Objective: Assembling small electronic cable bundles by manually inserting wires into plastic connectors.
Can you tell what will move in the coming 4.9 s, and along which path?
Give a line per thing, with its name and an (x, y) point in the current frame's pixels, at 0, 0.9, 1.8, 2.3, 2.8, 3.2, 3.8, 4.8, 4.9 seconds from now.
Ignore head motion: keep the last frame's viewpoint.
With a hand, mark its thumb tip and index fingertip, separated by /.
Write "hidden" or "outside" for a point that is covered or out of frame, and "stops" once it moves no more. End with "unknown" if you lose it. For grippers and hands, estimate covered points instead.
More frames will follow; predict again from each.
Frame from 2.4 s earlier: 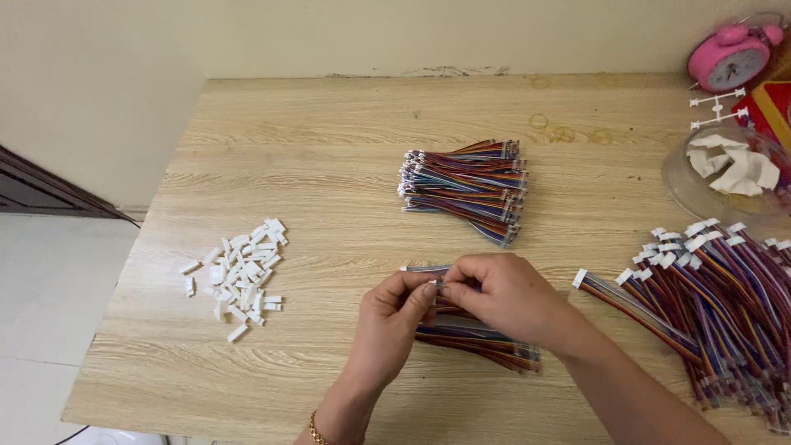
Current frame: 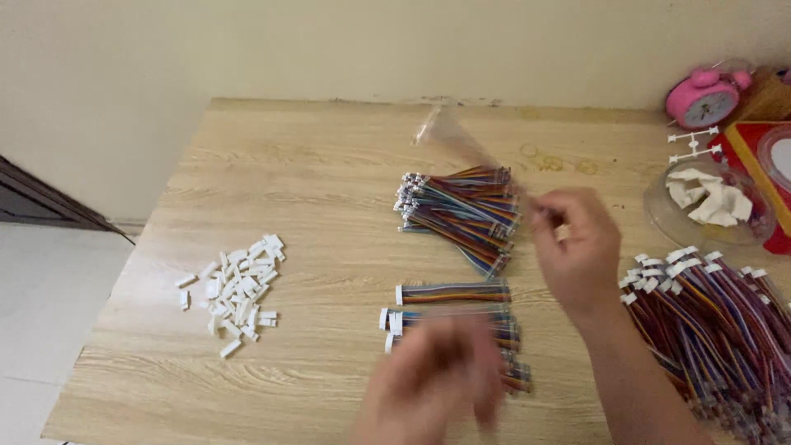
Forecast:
multicolored ribbon cable: (480, 158) (401, 256) (421, 254) (430, 259) (468, 270) (462, 280) (471, 276) (489, 279) (490, 280)
right hand: (537, 209)/(544, 206) (484, 254)/(479, 241) (472, 277)/(464, 275) (481, 282)/(477, 283) (519, 284)/(514, 290) (471, 291)/(466, 275) (459, 290)/(453, 291) (467, 289)/(468, 291) (467, 289)/(467, 291)

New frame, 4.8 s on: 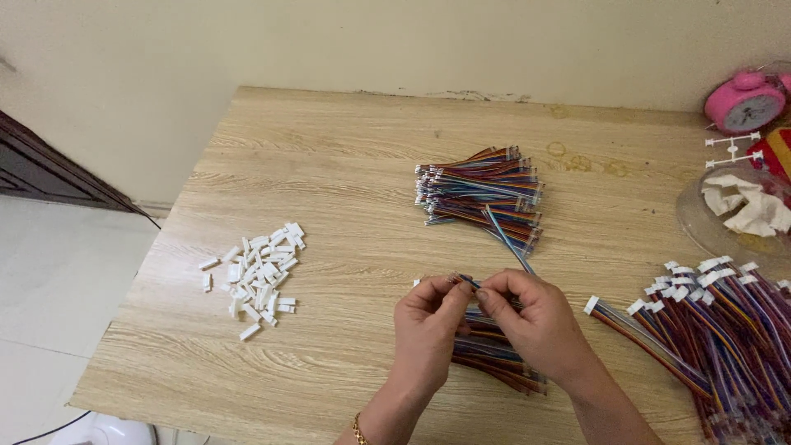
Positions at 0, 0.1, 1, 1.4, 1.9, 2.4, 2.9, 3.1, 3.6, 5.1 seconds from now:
left hand: (463, 285)/(467, 288) (464, 286)/(469, 290) (454, 283)/(468, 279) (459, 289)/(463, 289) (456, 288)/(458, 295) (438, 283)/(456, 295) (452, 287)/(461, 297) (450, 288)/(464, 294) (443, 287)/(457, 297) (447, 297)/(449, 300)
right hand: (484, 295)/(485, 298) (485, 295)/(484, 298) (484, 298)/(493, 303) (489, 302)/(498, 303) (470, 300)/(472, 297) (472, 293)/(473, 301) (469, 296)/(473, 307) (472, 293)/(473, 300) (469, 293)/(472, 299) (464, 301)/(463, 305)

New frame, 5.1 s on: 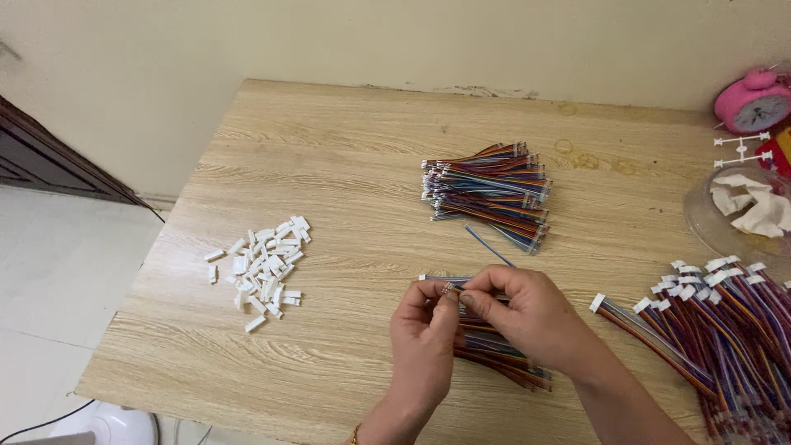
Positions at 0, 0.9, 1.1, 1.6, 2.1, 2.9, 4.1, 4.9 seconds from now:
multicolored ribbon cable: (501, 290) (498, 290) (498, 293) (497, 294) (510, 292) (528, 300) (537, 296) (531, 310)
small white plastic connector: hidden hidden hidden hidden hidden hidden (425, 252) (466, 300)
pile of white plastic connectors: (266, 268) (266, 268) (266, 268) (266, 268) (266, 268) (290, 246) (343, 239) (343, 239)
left hand: (450, 292)/(453, 295) (431, 283)/(448, 300) (443, 290)/(451, 300) (427, 292)/(428, 289) (269, 318)/(240, 305) (242, 245)/(199, 232) (424, 261)/(422, 252) (459, 302)/(465, 291)
right hand: (468, 297)/(467, 300) (468, 297)/(467, 302) (465, 303)/(468, 308) (469, 301)/(472, 304) (485, 302)/(486, 305) (501, 308)/(499, 308) (503, 301)/(500, 306) (492, 323)/(500, 332)

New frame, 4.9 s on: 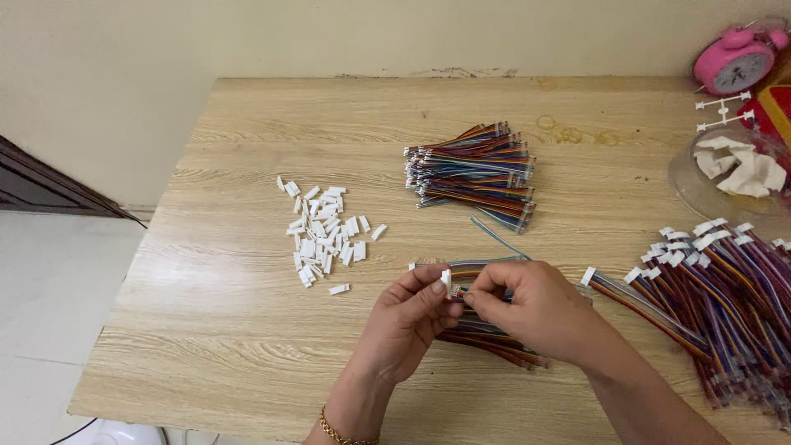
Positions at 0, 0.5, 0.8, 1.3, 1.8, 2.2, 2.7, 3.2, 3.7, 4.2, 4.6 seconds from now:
multicolored ribbon cable: (509, 284) (520, 285) (530, 283) (527, 284) (534, 286) (531, 287) (535, 286) (538, 286) (532, 287) (533, 288) (543, 285)
left hand: (438, 283)/(445, 272) (441, 287)/(448, 274) (440, 286)/(446, 275) (443, 291)/(446, 274) (447, 293)/(450, 276) (448, 293)/(450, 274) (453, 295)/(455, 276) (451, 291)/(454, 274) (451, 290)/(453, 274) (454, 295)/(455, 276) (457, 297)/(458, 276)

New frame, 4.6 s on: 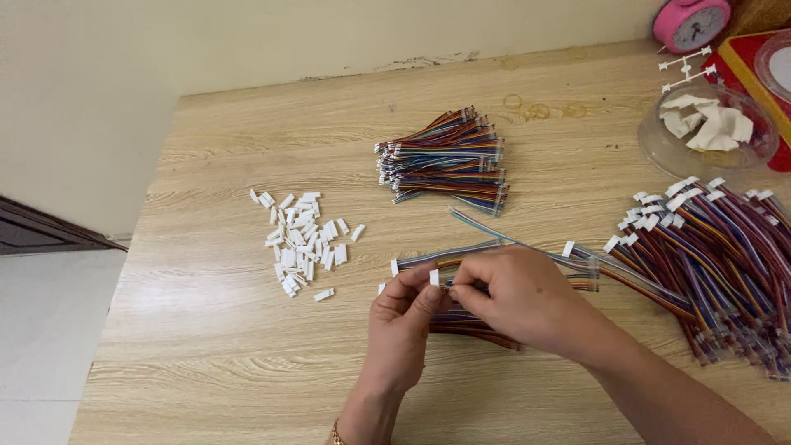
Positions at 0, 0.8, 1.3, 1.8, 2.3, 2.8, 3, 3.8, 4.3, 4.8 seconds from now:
multicolored ribbon cable: (517, 269) (509, 262) (511, 264) (511, 261) (508, 266) (508, 260) (505, 262) (507, 266) (500, 266) (500, 265)
left hand: (436, 291)/(435, 270) (439, 284)/(448, 283) (438, 285)/(447, 285) (433, 283)/(443, 284) (433, 280)/(442, 283) (439, 284)/(447, 285) (432, 281)/(444, 284) (433, 280)/(440, 271) stops

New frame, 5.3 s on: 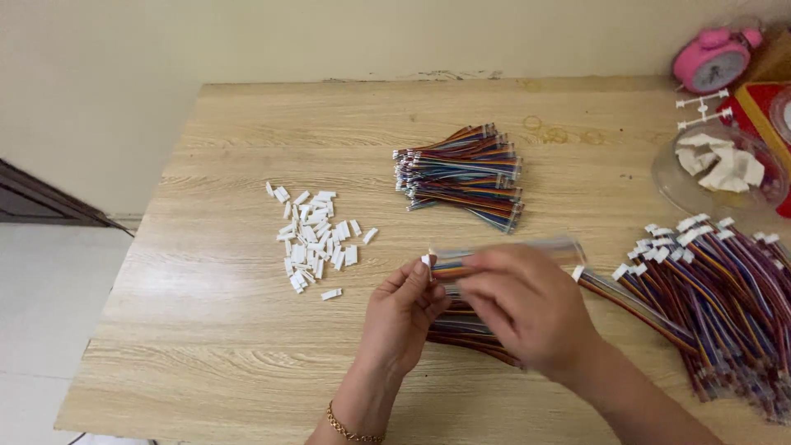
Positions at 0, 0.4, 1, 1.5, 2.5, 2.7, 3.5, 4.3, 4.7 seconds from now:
multicolored ribbon cable: (507, 257) (503, 248) (521, 253) (507, 256) (511, 278) (512, 279) (467, 270) (448, 247) (438, 251)
small white plastic connector: (426, 261) (430, 262) (432, 265) (426, 262) (439, 274) (434, 272) (390, 264) hidden hidden
left hand: (420, 267)/(432, 265) (423, 268)/(433, 259) (428, 271)/(438, 265) (423, 270)/(431, 265) (437, 284)/(446, 275) (431, 282)/(438, 273) (390, 273)/(397, 263) (463, 278)/(456, 267) (485, 280)/(485, 279)
right hand: (467, 300)/(465, 285) (462, 279)/(456, 288) (454, 287)/(445, 278) (460, 311)/(463, 297) (455, 295)/(467, 295) (450, 296)/(454, 290) (525, 260)/(516, 238) (495, 269)/(492, 272) (496, 280)/(494, 280)

